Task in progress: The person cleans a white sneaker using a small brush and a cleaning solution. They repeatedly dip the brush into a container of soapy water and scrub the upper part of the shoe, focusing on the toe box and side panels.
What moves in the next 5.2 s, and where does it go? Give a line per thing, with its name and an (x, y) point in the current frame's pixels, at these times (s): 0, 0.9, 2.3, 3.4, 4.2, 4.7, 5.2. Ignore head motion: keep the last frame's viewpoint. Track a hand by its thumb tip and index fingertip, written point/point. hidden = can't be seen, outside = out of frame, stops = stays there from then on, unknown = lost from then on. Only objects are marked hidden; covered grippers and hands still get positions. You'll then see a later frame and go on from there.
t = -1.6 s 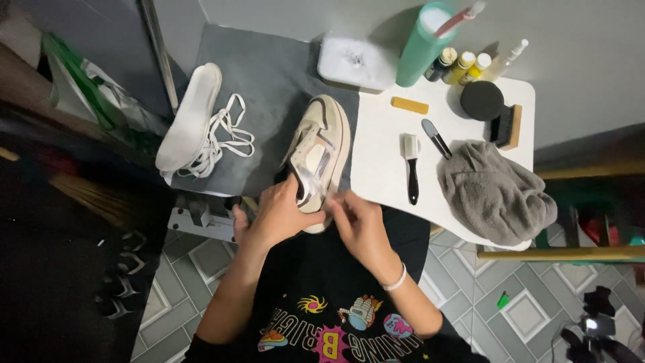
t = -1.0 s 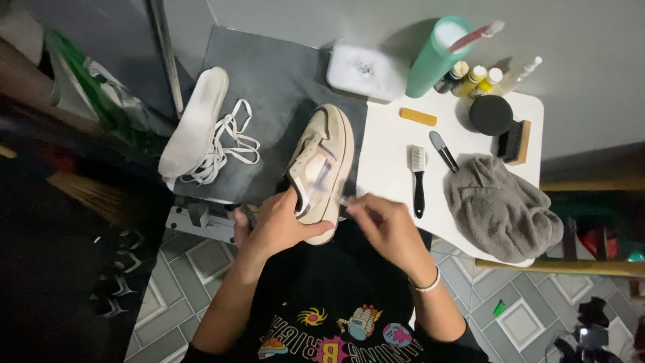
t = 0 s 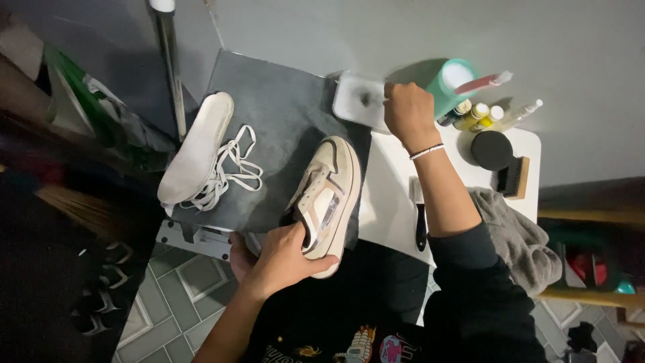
small clear toothbrush: (381, 100) (384, 135) (357, 209) (343, 241) (344, 242) (358, 213) (350, 225)
left hand: (339, 252)/(303, 250) (338, 259)/(309, 243) (337, 257)/(310, 243) (334, 260)/(305, 240) (341, 260)/(311, 232) (336, 261)/(309, 239) (340, 260)/(311, 241)
right hand: (394, 105)/(388, 103) (393, 155)/(391, 148) (374, 217)/(366, 223) (355, 252)/(355, 257) (352, 250)/(353, 257) (371, 224)/(367, 230) (363, 236)/(361, 241)

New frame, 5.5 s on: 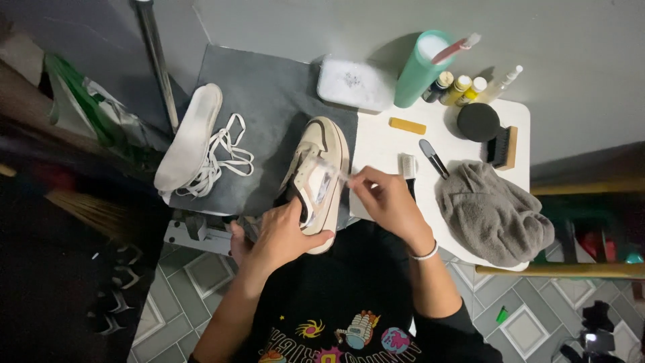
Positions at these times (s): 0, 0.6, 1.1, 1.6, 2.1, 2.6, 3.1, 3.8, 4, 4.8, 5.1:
small clear toothbrush: (339, 173) (333, 184) (330, 178) (333, 193) (331, 211) (331, 196) (338, 164) (332, 193) (337, 167) (324, 192) (330, 219)
right hand: (353, 182)/(347, 187) (344, 190)/(338, 191) (341, 181)/(335, 188) (348, 201)/(342, 209) (343, 220)/(342, 231) (339, 207)/(339, 212) (347, 174)/(349, 179) (347, 206)/(342, 207) (352, 177)/(350, 183) (337, 203)/(341, 210) (343, 229)/(349, 238)

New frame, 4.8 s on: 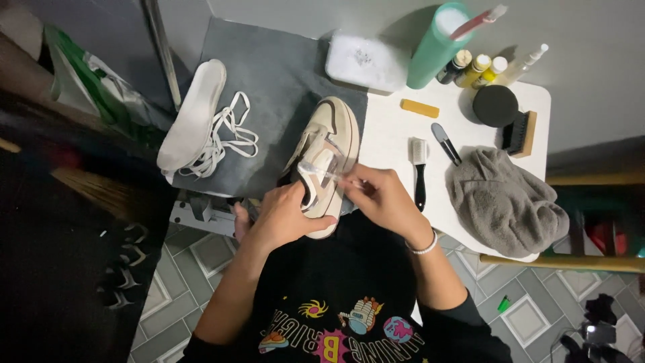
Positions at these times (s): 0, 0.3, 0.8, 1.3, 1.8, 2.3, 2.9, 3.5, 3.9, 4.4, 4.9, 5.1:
small clear toothbrush: (330, 174) (335, 203) (349, 161) (342, 180) (343, 160) (341, 192) (343, 192) (336, 189) (341, 150) (355, 160) (358, 168) (342, 178)
right hand: (343, 186)/(347, 193) (347, 213)/(353, 222) (363, 175)/(362, 183) (360, 194)/(354, 197) (355, 177)/(354, 181) (357, 203)/(359, 210) (359, 203)/(358, 207) (353, 201)/(352, 202) (353, 164)/(352, 166) (368, 175)/(369, 179) (367, 182)/(366, 192) (350, 195)/(350, 205)

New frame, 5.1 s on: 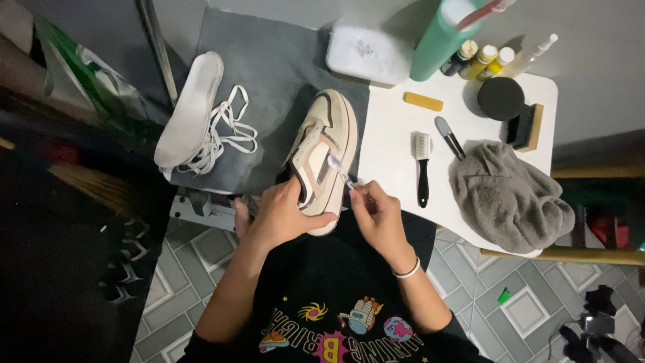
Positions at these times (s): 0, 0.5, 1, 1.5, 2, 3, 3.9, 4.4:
small clear toothbrush: (345, 176) (354, 163) (349, 184) (334, 202) (336, 176) (392, 91) (367, 103) (364, 108)
right hand: (353, 194)/(354, 203) (362, 177)/(364, 186) (363, 198)/(360, 205) (342, 215)/(349, 227) (346, 192)/(344, 197) (394, 115)/(396, 109) (372, 122)/(373, 116) (378, 128)/(377, 124)

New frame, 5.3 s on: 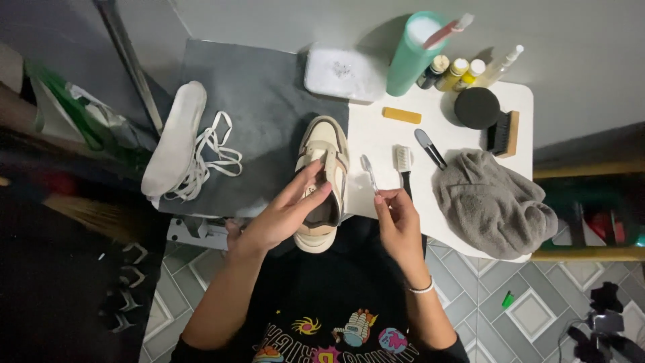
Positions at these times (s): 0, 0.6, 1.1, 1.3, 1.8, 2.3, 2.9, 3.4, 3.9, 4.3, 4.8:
white and beige sneaker: (321, 184) (323, 179) (310, 175) stops
small clear toothbrush: (373, 179) (359, 78) (361, 71) (358, 92) (336, 154) (332, 148) (329, 152) (333, 160) (330, 155) (323, 160) (320, 157)
left hand: (329, 192)/(318, 161) (328, 162)/(321, 154) (292, 144)/(312, 141) (286, 144)/(313, 144) (280, 153)/(308, 153) (289, 149)/(310, 152) (290, 154)/(308, 156) (288, 148)/(302, 156) (290, 149)/(302, 157) (291, 156)/(304, 162) (293, 150)/(306, 157)
right hand: (379, 197)/(377, 200) (370, 91)/(368, 82) (371, 79)/(369, 75) (370, 101)/(370, 98) (352, 162)/(348, 167) (352, 156)/(350, 161) (348, 158)/(350, 165) (354, 167)/(357, 173) (351, 162)/(351, 168) (343, 162)/(347, 170) (341, 161)/(344, 165)

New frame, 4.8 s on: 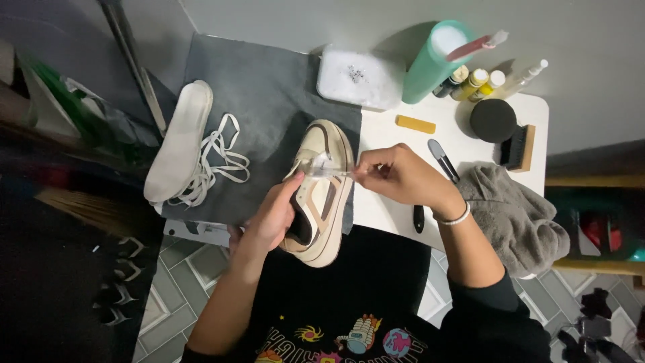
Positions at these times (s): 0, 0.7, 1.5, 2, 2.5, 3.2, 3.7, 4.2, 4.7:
small clear toothbrush: (336, 172) (347, 161) (346, 177) (352, 167) (358, 174) (359, 157) (357, 149) (349, 147) (350, 151)
left hand: (308, 164)/(318, 168) (309, 169)/(324, 170) (310, 170)/(319, 170) (312, 174)/(326, 170) (296, 178)/(309, 176) (299, 176)/(310, 174) (309, 179)/(324, 178) (314, 176)/(331, 170) (324, 179)/(337, 169)
right hand: (357, 178)/(361, 183) (367, 168)/(368, 173) (361, 188)/(364, 202) (365, 179)/(364, 191) (376, 186)/(380, 194) (374, 169)/(374, 173) (372, 154)/(375, 163) (367, 153)/(370, 160) (365, 157)/(367, 162)

